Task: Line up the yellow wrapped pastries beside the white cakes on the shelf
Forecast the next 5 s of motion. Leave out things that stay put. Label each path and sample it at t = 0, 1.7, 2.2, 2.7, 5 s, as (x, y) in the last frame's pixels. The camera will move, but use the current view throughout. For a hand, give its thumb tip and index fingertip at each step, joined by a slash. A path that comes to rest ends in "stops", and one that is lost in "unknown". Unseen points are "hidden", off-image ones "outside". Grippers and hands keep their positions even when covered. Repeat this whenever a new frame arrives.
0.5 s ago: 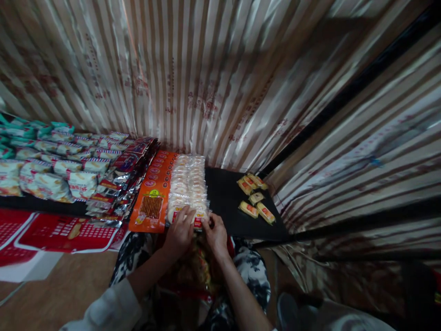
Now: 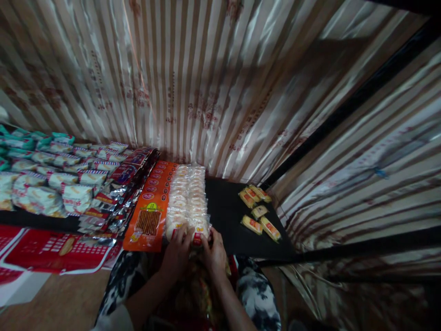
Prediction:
left hand: (185, 243)/(192, 229) (173, 168)/(175, 167) (174, 165)/(176, 165) (179, 165)/(179, 166) (179, 169)/(180, 169)
right hand: (204, 235)/(208, 228) (200, 172)/(195, 170) (198, 166)/(194, 165) (193, 162)/(190, 164) (190, 172)/(189, 172)

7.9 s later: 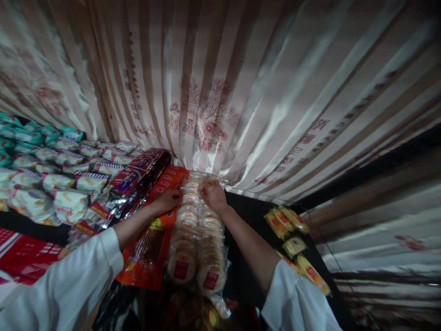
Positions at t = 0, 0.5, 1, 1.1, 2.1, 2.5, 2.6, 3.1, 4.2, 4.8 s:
left hand: (184, 201)/(181, 204) (181, 196)/(177, 201) (183, 202)/(180, 203) (183, 201)/(180, 202) (181, 210)/(177, 210) (184, 230)/(179, 231) (185, 229)/(179, 229) (179, 217)/(178, 218) (169, 224)/(166, 235) (171, 242)/(168, 248)
right hand: (201, 190)/(199, 192) (199, 197)/(198, 198) (196, 198)/(196, 198) (196, 200)/(196, 200) (192, 211)/(193, 213) (192, 210)/(193, 212) (192, 211)/(193, 212) (188, 218)/(190, 221) (188, 225)/(190, 228) (186, 232)/(190, 229)

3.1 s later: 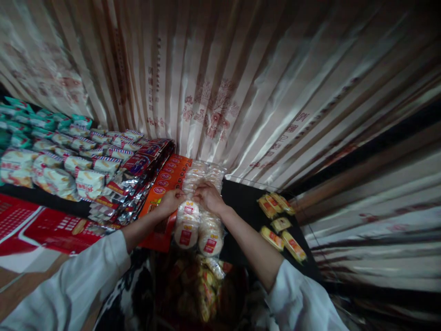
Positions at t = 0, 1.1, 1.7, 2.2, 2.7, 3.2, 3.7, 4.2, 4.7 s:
row of white wrapped cakes: (189, 206) (189, 204) (189, 201) (190, 202) (191, 202) (190, 202) (191, 200) (192, 199) (194, 197)
row of white wrapped cakes: (212, 212) (212, 212) (212, 212) (212, 212) (212, 212) (213, 202) stops
round white cake with red label: (211, 244) (211, 244) (211, 244) (211, 244) (215, 251) (211, 234) stops
left hand: (185, 197)/(184, 198) (177, 201)/(174, 210) (179, 216)/(176, 221) (179, 215)/(176, 220) (180, 215)/(176, 221) (174, 214)/(175, 214) (187, 237)/(186, 219) (189, 240)/(194, 223) (196, 237)/(199, 219)
right hand: (193, 198)/(194, 201) (193, 203)/(194, 206) (192, 207)/(195, 206) (219, 232)/(231, 218) (221, 257)/(229, 245) (193, 236)/(201, 222) (207, 235)/(213, 223) stops

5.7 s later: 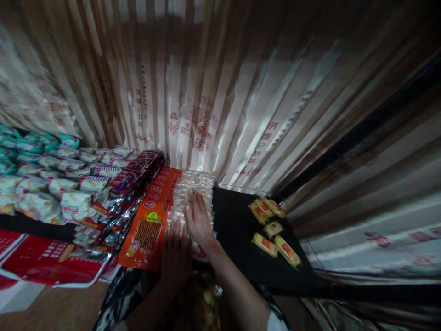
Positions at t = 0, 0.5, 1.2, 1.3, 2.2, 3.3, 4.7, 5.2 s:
left hand: (187, 245)/(188, 231) (187, 246)/(186, 231) (187, 244)/(186, 230) (188, 244)/(186, 228) (187, 243)/(187, 226) (185, 243)/(186, 226) (197, 170)/(201, 171) (201, 171)/(204, 172)
right hand: (188, 206)/(192, 195) (175, 197)/(184, 190) (175, 192)/(184, 185) (176, 191)/(184, 185) (179, 184)/(186, 177) (211, 191)/(208, 183) (215, 172)/(212, 173) unknown

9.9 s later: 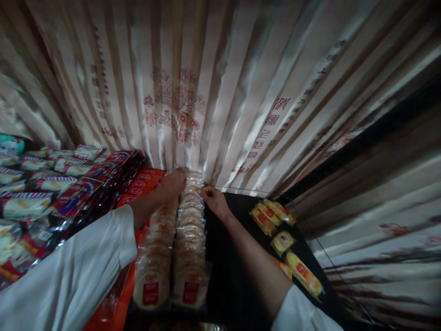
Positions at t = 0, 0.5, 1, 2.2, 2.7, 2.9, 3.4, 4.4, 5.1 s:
left hand: (185, 181)/(185, 183) (185, 187)/(185, 188) (184, 186)/(184, 188) (184, 186)/(184, 188) (182, 193)/(182, 195) (182, 191)/(182, 193) (181, 191)/(181, 192) (183, 196)/(182, 196) (182, 196)/(180, 196)
right hand: (199, 190)/(203, 196) (199, 190)/(201, 195) (200, 188)/(201, 191) (200, 197)/(199, 200) (200, 194)/(200, 198) (202, 195)/(203, 197) (199, 205)/(200, 206) (200, 202)/(201, 204) (198, 212)/(200, 212)

